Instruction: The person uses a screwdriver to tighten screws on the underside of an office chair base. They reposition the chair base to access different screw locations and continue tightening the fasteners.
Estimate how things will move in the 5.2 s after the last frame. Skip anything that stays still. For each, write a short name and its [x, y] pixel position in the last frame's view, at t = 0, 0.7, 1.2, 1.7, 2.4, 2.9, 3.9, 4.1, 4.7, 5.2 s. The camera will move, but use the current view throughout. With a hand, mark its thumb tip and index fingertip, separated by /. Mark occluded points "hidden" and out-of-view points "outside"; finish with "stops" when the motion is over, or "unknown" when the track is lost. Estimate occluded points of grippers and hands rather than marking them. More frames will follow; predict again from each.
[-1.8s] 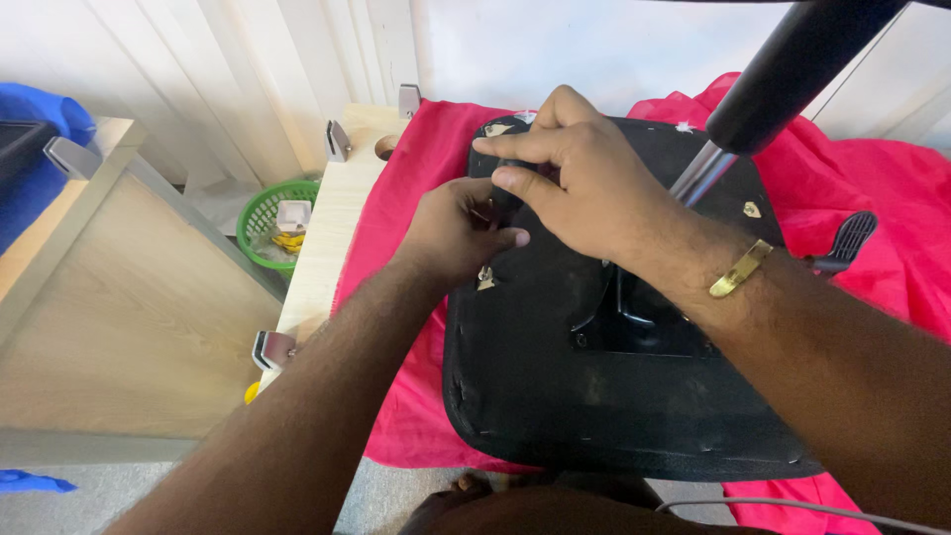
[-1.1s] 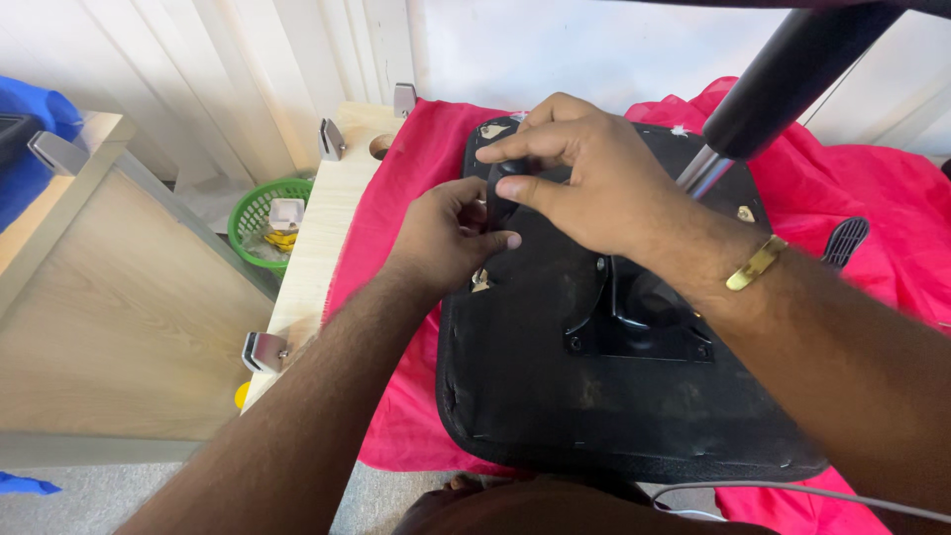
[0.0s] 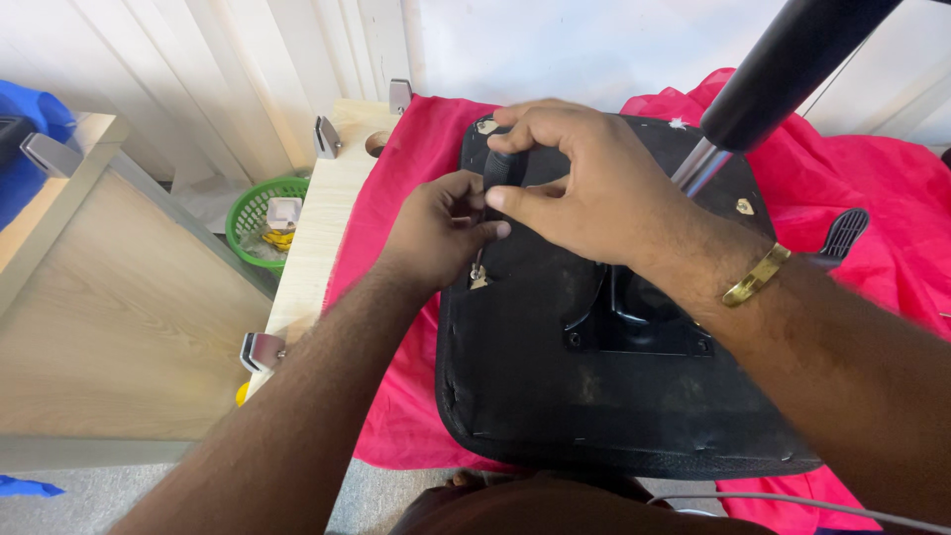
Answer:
black-handled screwdriver: [492, 201] [496, 202] [498, 202] [502, 203] [502, 205] [501, 206] [502, 197] [506, 201] stops
left hand: [506, 232]/[489, 214] [515, 234]/[481, 218] [515, 246]/[499, 218] [503, 239]/[498, 205] [501, 236]/[507, 188] [509, 239]/[503, 201] [507, 235]/[487, 199] [515, 240]/[494, 204] [468, 308]/[462, 255] [492, 292]/[485, 255]
right hand: [499, 194]/[499, 154] [509, 180]/[496, 149] [510, 183]/[496, 147] [517, 178]/[512, 152] [520, 172]/[509, 134] [517, 187]/[509, 159] [518, 184]/[517, 150] [517, 177]/[530, 158] [546, 170]/[531, 140] [532, 174]/[530, 131]

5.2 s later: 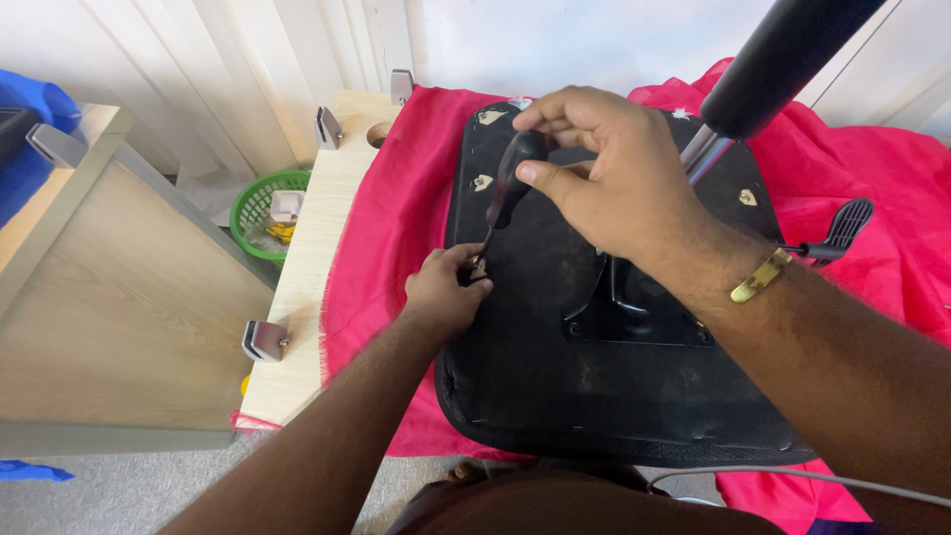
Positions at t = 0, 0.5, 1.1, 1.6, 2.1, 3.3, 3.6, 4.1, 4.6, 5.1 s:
left hand: [486, 288]/[479, 251] [481, 282]/[473, 262] [479, 253]/[481, 243] stops
right hand: [524, 170]/[522, 126] [520, 173]/[528, 149] [517, 167]/[524, 149] [502, 194]/[499, 155] [501, 174]/[506, 148] [490, 173]/[513, 155] [494, 170]/[496, 143] [508, 173]/[506, 139] [492, 179]/[501, 162] [511, 165]/[510, 142]

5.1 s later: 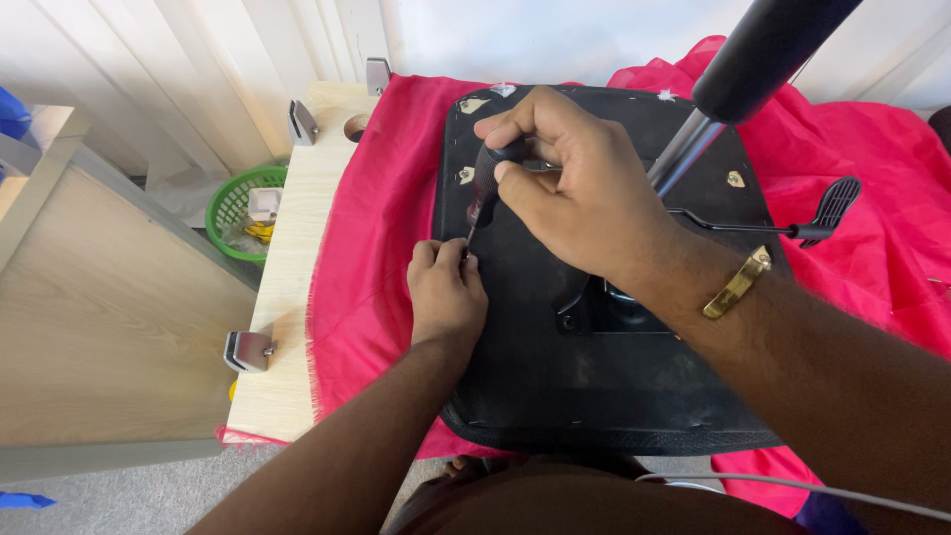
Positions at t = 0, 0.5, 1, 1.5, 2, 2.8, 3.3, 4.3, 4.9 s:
black-handled screwdriver: [483, 202] [480, 207] [478, 204] [479, 205] [478, 206] [479, 205] [490, 197] [552, 295] [586, 328]
left hand: [468, 257]/[467, 246] [468, 257]/[466, 262] [480, 268]/[463, 252] [473, 263]/[465, 263] [471, 262]/[468, 264] [470, 263]/[466, 260] [469, 261]/[465, 259] [462, 264]/[464, 260] [490, 261]/[485, 262]
right hand: [501, 165]/[499, 140] [478, 183]/[488, 134] [489, 178]/[481, 147] [486, 175]/[479, 138] [492, 177]/[488, 141] [488, 176]/[489, 148] [504, 167]/[514, 141] [594, 339]/[572, 288] [598, 379]/[607, 357]

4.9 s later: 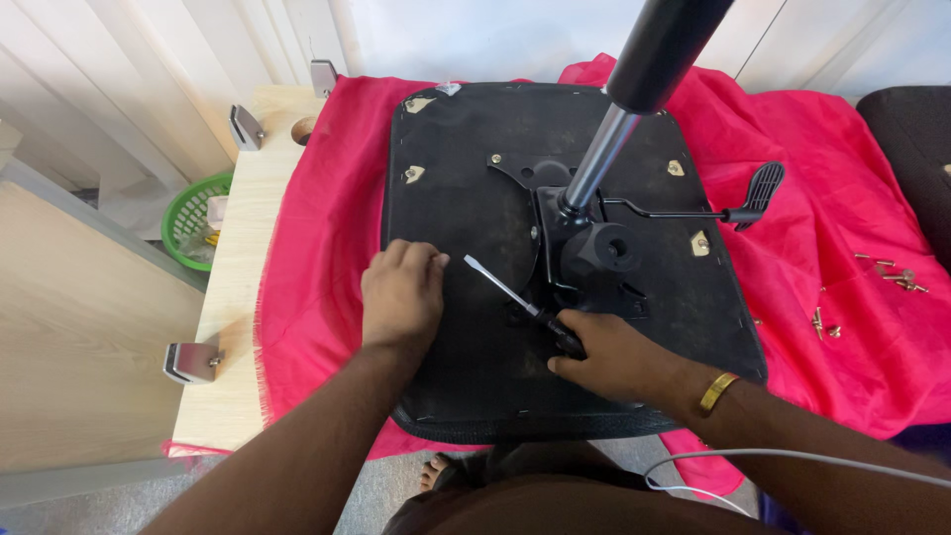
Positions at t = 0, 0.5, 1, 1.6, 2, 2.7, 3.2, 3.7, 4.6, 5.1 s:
black-handled screwdriver: [541, 317] [550, 301] [539, 328] [545, 306] [538, 321] [764, 311] [824, 284] [821, 300] [814, 346] [824, 359]
left hand: [440, 257]/[436, 258] [484, 327]/[510, 315] [520, 357]/[535, 350] [523, 367]/[542, 359] [522, 372]/[542, 364] [522, 363]/[526, 355] [514, 359]/[518, 351] [517, 376]/[511, 358] [472, 411]/[445, 406] [440, 382]/[441, 400]
right hand: [555, 366]/[564, 343] [554, 354]/[559, 340] [543, 375]/[538, 365] [542, 357]/[542, 347] [542, 368]/[548, 364] [722, 338]/[730, 338] [784, 301]/[792, 301] [780, 315]/[789, 318] [758, 342]/[760, 352] [760, 361]/[768, 365]

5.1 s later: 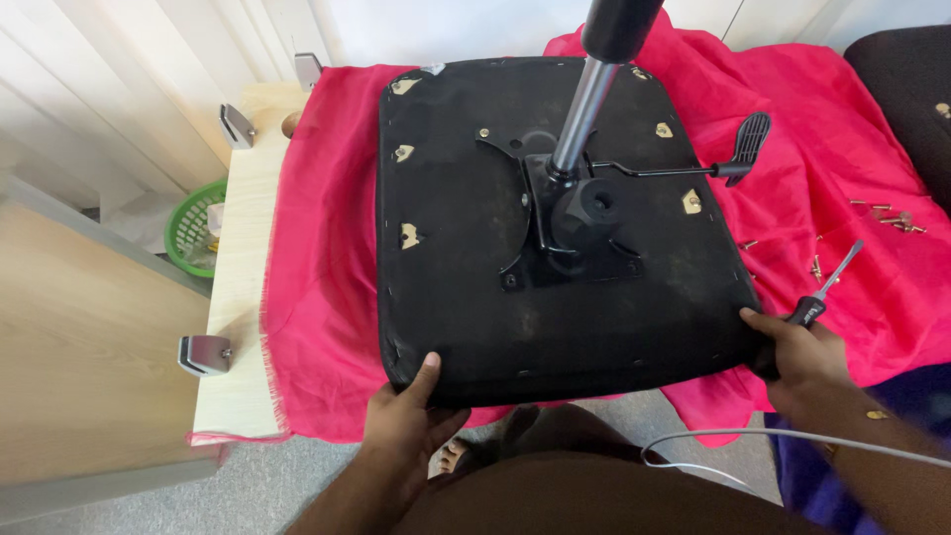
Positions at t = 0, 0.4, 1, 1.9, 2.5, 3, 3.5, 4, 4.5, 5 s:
black-handled screwdriver: [810, 306] [765, 320] [751, 305] [718, 312] [708, 321] [714, 320] [719, 306] [731, 304] [754, 300] [751, 298]
black office chair seat with base and column: [556, 217] [546, 209] [549, 202] [560, 203] [577, 196] [572, 196] [571, 184] [575, 203] [568, 208] [559, 212]
left hand: [431, 357]/[434, 376] [387, 329]/[389, 351] [434, 349]/[410, 352] [662, 369]/[632, 381] [687, 340]/[629, 357] [649, 329]/[635, 354] [609, 350]/[579, 368] [606, 369]/[573, 397] [574, 375]/[552, 401] [582, 380]/[490, 416]
right hand: [747, 314]/[756, 317] [730, 325]/[728, 332] [716, 310]/[703, 322] [690, 337]/[678, 337] [693, 341]/[671, 345] [702, 338]/[684, 347] [714, 324]/[704, 332] [727, 324]/[723, 332] [757, 328]/[753, 331] [749, 319]/[745, 326]

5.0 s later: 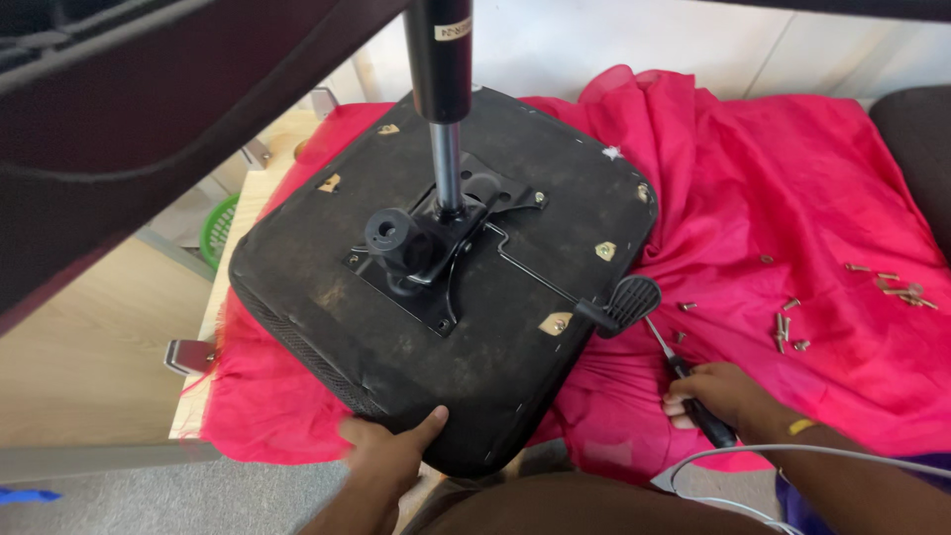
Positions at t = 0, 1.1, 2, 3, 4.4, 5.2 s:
black-handled screwdriver: [679, 367] [670, 373] [669, 370] [709, 346] [636, 315] [615, 301]
left hand: [441, 411]/[363, 426] [519, 378]/[457, 301] [564, 366]/[555, 312] [568, 398]/[560, 313] [548, 406]/[561, 333] [546, 406]/[563, 333]
right hand: [671, 388]/[669, 395] [664, 401]/[668, 410] [658, 392]/[668, 405] [761, 388]/[744, 371] [669, 334]/[663, 311] [615, 249]/[646, 229]

